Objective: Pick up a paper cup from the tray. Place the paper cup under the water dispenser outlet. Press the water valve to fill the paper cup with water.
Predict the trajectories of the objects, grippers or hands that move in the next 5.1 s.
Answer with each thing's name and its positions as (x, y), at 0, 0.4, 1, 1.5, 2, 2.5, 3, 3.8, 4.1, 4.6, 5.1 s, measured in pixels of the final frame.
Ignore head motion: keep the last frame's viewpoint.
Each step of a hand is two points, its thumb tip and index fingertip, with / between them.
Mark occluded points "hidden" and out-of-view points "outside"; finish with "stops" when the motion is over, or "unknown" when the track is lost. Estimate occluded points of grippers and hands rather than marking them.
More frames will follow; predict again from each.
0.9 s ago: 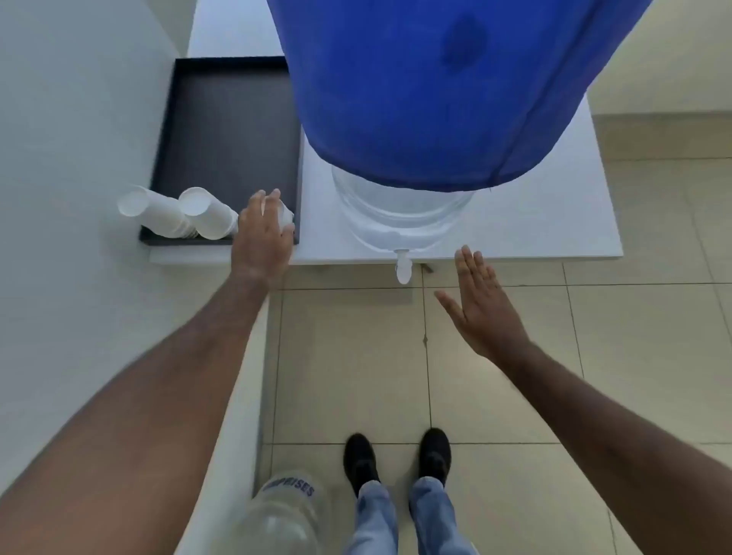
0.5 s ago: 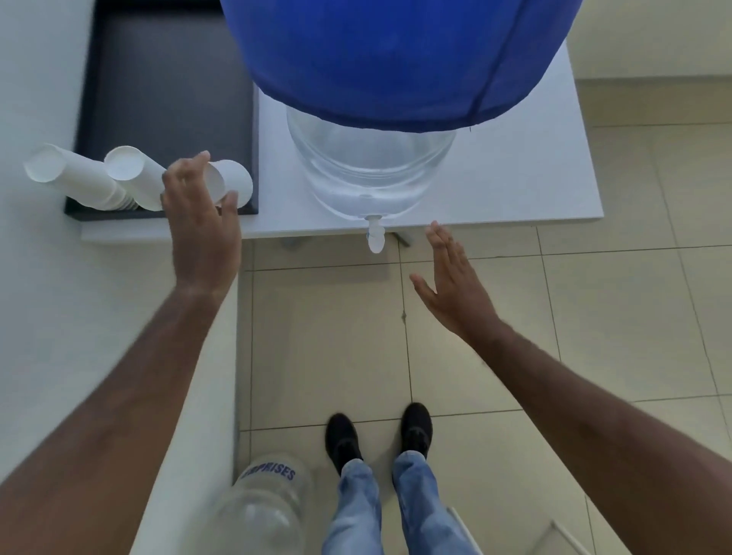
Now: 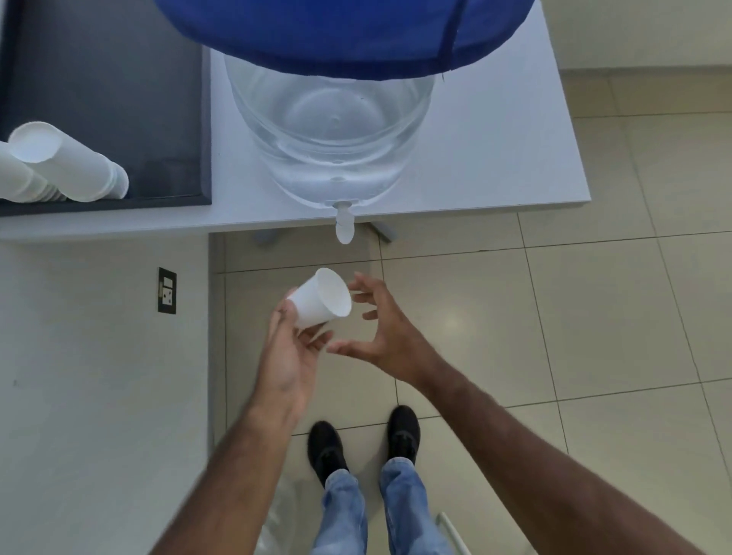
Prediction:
white paper cup: (320, 299) (354, 292) (349, 264) (344, 252) (344, 249) stops
left hand: (289, 303)/(300, 289) (327, 301)/(342, 298) (348, 247)/(334, 218) (344, 230)/(340, 209) (345, 217)/(344, 211) (344, 209)/(344, 206) (343, 210)/(345, 207) (341, 211)/(346, 210) (342, 210)/(346, 210) (342, 209)/(347, 209) (347, 232)/(352, 213)
right hand: (330, 351)/(356, 279) (332, 316)/(362, 274) (332, 282)/(352, 249) (329, 273)/(349, 239) (327, 270)/(349, 237) (330, 271)/(349, 236) stops

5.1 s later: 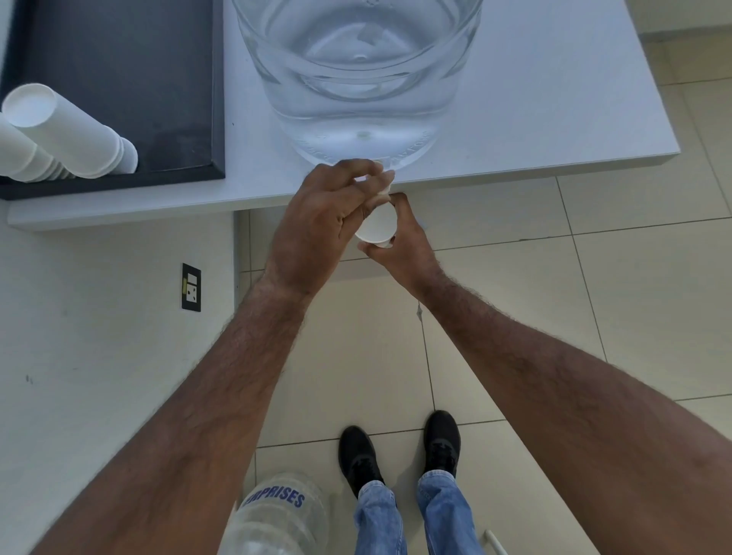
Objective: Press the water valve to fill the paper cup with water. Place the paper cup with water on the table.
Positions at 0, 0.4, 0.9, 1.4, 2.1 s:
white paper cup: (377, 223) (377, 225) (406, 242) (471, 186) (583, 80)
left hand: (377, 195)/(383, 172) (382, 217)/(379, 179) (380, 212)/(377, 179) (387, 207)/(383, 162) (386, 204)/(386, 166)
right hand: (361, 247)/(380, 209) (360, 246)/(380, 207) (389, 267)/(411, 223) (442, 214)/(479, 162) (544, 109)/(596, 56)

